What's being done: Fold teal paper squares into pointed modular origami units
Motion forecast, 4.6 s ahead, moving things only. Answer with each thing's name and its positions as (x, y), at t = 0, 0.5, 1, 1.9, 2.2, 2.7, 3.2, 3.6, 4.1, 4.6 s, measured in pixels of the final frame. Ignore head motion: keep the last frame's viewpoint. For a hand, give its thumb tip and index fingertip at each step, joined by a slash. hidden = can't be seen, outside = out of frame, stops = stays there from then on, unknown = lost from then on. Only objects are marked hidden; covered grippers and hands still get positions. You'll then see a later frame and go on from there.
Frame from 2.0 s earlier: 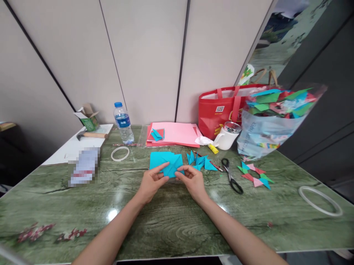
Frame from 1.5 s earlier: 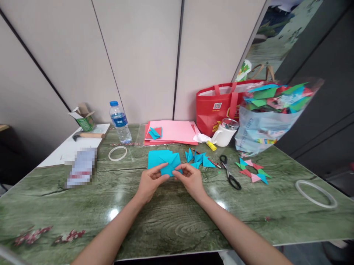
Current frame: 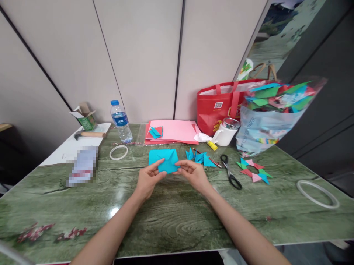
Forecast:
folded teal paper unit: (169, 163) (169, 177) (174, 180) (175, 191) (175, 191) (177, 187) (176, 189) stops
left hand: (168, 173)/(164, 159) (165, 168)/(163, 164) (172, 176)/(172, 179) (174, 181)/(168, 187) (174, 180)/(167, 187) (174, 179)/(174, 187) (174, 180)/(174, 187) (175, 182)/(173, 187) (173, 177)/(173, 186) (175, 180)/(162, 190)
right hand: (177, 171)/(176, 166) (178, 170)/(173, 170) (176, 171)/(175, 166) (172, 174)/(171, 170) (172, 173)/(171, 171) (174, 170)/(175, 168) (172, 173)/(174, 171) (172, 174)/(173, 171) (173, 173)/(175, 170) (173, 175)/(172, 169)

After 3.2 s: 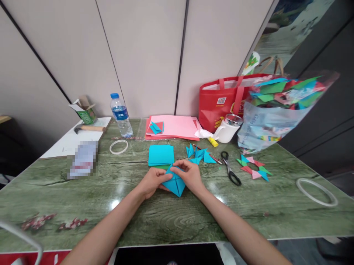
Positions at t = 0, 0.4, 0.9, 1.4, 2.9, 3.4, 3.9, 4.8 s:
folded teal paper unit: (175, 183) (174, 183) (174, 183) (176, 185) (169, 170) (165, 163) (161, 160) (168, 161)
left hand: (173, 175)/(172, 181) (174, 177)/(171, 182) (172, 172)/(172, 181) (173, 175)/(160, 184) (164, 163)/(164, 168) (159, 159)/(155, 151) (156, 158)/(158, 159) (166, 169)/(168, 162)
right hand: (171, 168)/(173, 166) (170, 169)/(172, 166) (172, 168)/(174, 165) (171, 170)/(171, 164) (178, 160)/(177, 157) unknown

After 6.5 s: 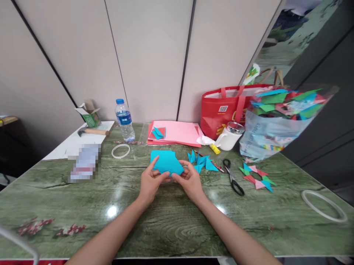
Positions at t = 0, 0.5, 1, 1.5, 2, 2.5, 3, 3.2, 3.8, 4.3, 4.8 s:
folded teal paper unit: (170, 165) (170, 166) (170, 168) (171, 169) (169, 170) (169, 170) (170, 170) (171, 171) (170, 171) (173, 175) (176, 182)
left hand: (170, 173)/(157, 157) (170, 173)/(163, 161) (170, 174)/(168, 171) (172, 179)/(168, 174) (172, 179)/(166, 173) (172, 179)/(165, 168) (167, 176)/(167, 169) (168, 178)/(168, 168) (165, 175)/(168, 170) (170, 173)/(169, 172) (179, 186)/(179, 191)
right hand: (173, 175)/(179, 164) (173, 175)/(178, 166) (170, 179)/(176, 169) (170, 179)/(175, 173) (170, 181)/(175, 174) (172, 177)/(175, 172) (173, 177)/(177, 168) (174, 176)/(177, 172) (175, 176)/(173, 169) (176, 173)/(178, 170) (174, 173)/(179, 179)

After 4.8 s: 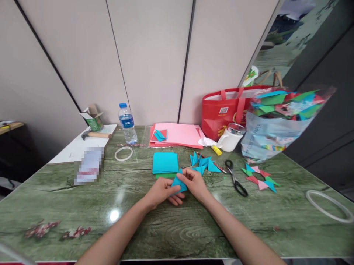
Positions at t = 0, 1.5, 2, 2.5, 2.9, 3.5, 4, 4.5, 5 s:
folded teal paper unit: (180, 183) (174, 177) (173, 176) (172, 175) (172, 179) (172, 181) stops
left hand: (183, 188)/(182, 192) (174, 177)/(172, 177) (175, 177)/(174, 179) (174, 176)/(171, 175) (173, 176)/(171, 169) (173, 175)/(171, 174) (173, 176)/(170, 174) (172, 174)/(170, 175) (171, 173)/(168, 164)
right hand: (177, 175)/(182, 181) (177, 177)/(178, 175) (178, 176)/(179, 176) (176, 179)/(173, 174) (177, 179)/(172, 179) (174, 181)/(174, 182) (174, 182)/(174, 183) (175, 183)/(174, 184) (172, 184)/(174, 188)

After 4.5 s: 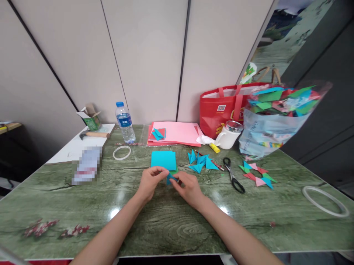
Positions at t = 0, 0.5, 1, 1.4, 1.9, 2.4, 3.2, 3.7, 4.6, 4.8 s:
folded teal paper unit: (170, 179) (168, 181) (175, 170) (174, 172) (177, 176) (172, 172) (185, 159) stops
teal paper square: (164, 160) (164, 160) (164, 160) (164, 160) (164, 160) (164, 160) (165, 163) (169, 165) (172, 162) (171, 169)
left hand: (169, 172)/(168, 173) (168, 171)/(165, 162) (175, 177)/(174, 181) (176, 179)/(174, 182) (177, 182)/(173, 187) (174, 177)/(170, 181) (158, 171)/(161, 163) (159, 170)/(166, 171) (169, 174)/(159, 154) (169, 173)/(164, 160)
right hand: (172, 181)/(171, 182) (169, 182)/(172, 186) (176, 171)/(176, 175) (175, 174)/(175, 174) (173, 178)/(180, 182) (175, 175)/(178, 177) (182, 167)/(181, 165) (177, 175)/(180, 161) (177, 172)/(176, 169) (175, 174)/(177, 169)

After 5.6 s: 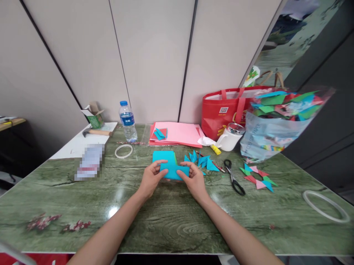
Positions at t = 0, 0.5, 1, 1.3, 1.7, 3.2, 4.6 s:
left hand: (169, 170)/(168, 161) (167, 167)/(167, 161) (168, 168)/(167, 161) (167, 168)/(167, 162) (168, 168)/(167, 164) (170, 172)/(170, 167) (174, 176)/(169, 176)

